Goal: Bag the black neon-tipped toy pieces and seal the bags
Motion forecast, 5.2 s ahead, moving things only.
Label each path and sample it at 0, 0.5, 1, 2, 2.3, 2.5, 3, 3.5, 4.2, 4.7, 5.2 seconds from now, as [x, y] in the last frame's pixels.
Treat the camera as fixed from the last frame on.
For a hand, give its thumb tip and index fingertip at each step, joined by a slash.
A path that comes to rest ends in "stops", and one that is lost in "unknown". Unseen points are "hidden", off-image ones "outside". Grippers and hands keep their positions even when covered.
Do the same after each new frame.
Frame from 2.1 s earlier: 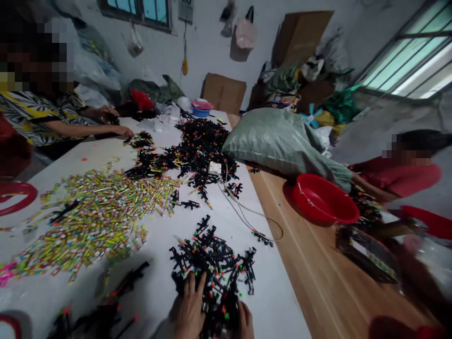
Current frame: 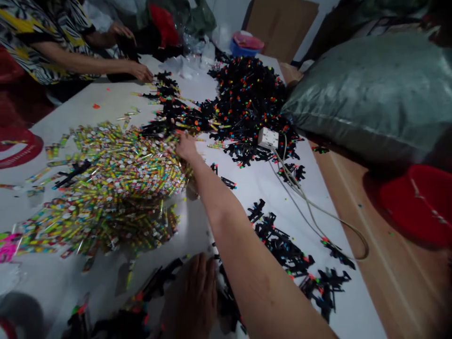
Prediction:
heap of black neon-tipped toy guns: [275, 254] [275, 254] [275, 254] [288, 326] [280, 276] [272, 232] [257, 179] [277, 177] stops
black neon-tipped toy gun: [226, 182] [216, 179] outside hidden hidden hidden hidden hidden hidden hidden hidden
left hand: [207, 287]/[211, 264] [207, 281]/[213, 263] [213, 284]/[213, 265] outside [217, 271]/[209, 251] [211, 276]/[203, 255] [214, 279]/[210, 256] [211, 275]/[207, 257] stops
right hand: [178, 146]/[178, 138] [222, 182]/[221, 172] outside [277, 271]/[269, 247] outside/[322, 328] [262, 272]/[282, 246] [261, 184]/[270, 175] [236, 165]/[234, 164] [208, 154]/[203, 144] [213, 155]/[214, 155] [211, 173]/[204, 166]

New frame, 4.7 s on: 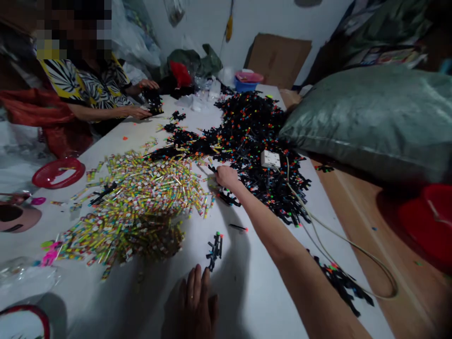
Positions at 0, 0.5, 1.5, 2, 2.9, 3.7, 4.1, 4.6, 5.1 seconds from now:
bunch of black neon-tipped toy guns: outside outside outside outside outside [262, 219] hidden hidden hidden
small cluster of black toy guns: [343, 282] [343, 282] [343, 282] [343, 282] [343, 282] [343, 282] [343, 282] [343, 282] [326, 269]
black neon-tipped toy gun: [215, 250] [215, 250] [215, 250] [215, 250] [236, 186] hidden hidden hidden hidden
right hand: [214, 171]/[216, 171] [212, 188]/[207, 181] [202, 211]/[205, 203] [194, 186]/[194, 180] [231, 179]/[230, 176] [261, 286]/[256, 262] unknown

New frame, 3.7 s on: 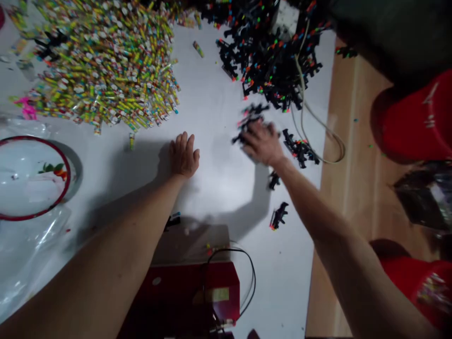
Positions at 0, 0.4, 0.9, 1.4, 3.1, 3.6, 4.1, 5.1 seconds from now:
white power strip with cord: [286, 17] [286, 17] [286, 17] [286, 17] outside outside stops
heap of black neon-tipped toy guns: [268, 61] [268, 61] [268, 61] [268, 61] [268, 61] [272, 33] [293, 33] [275, 62]

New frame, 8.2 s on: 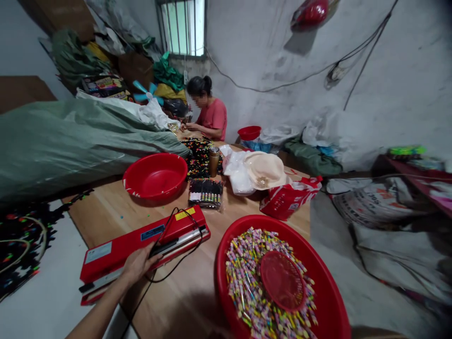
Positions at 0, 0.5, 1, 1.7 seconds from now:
left hand: [158, 252]/[158, 242] [117, 213]/[124, 216] [204, 208]/[207, 187] outside

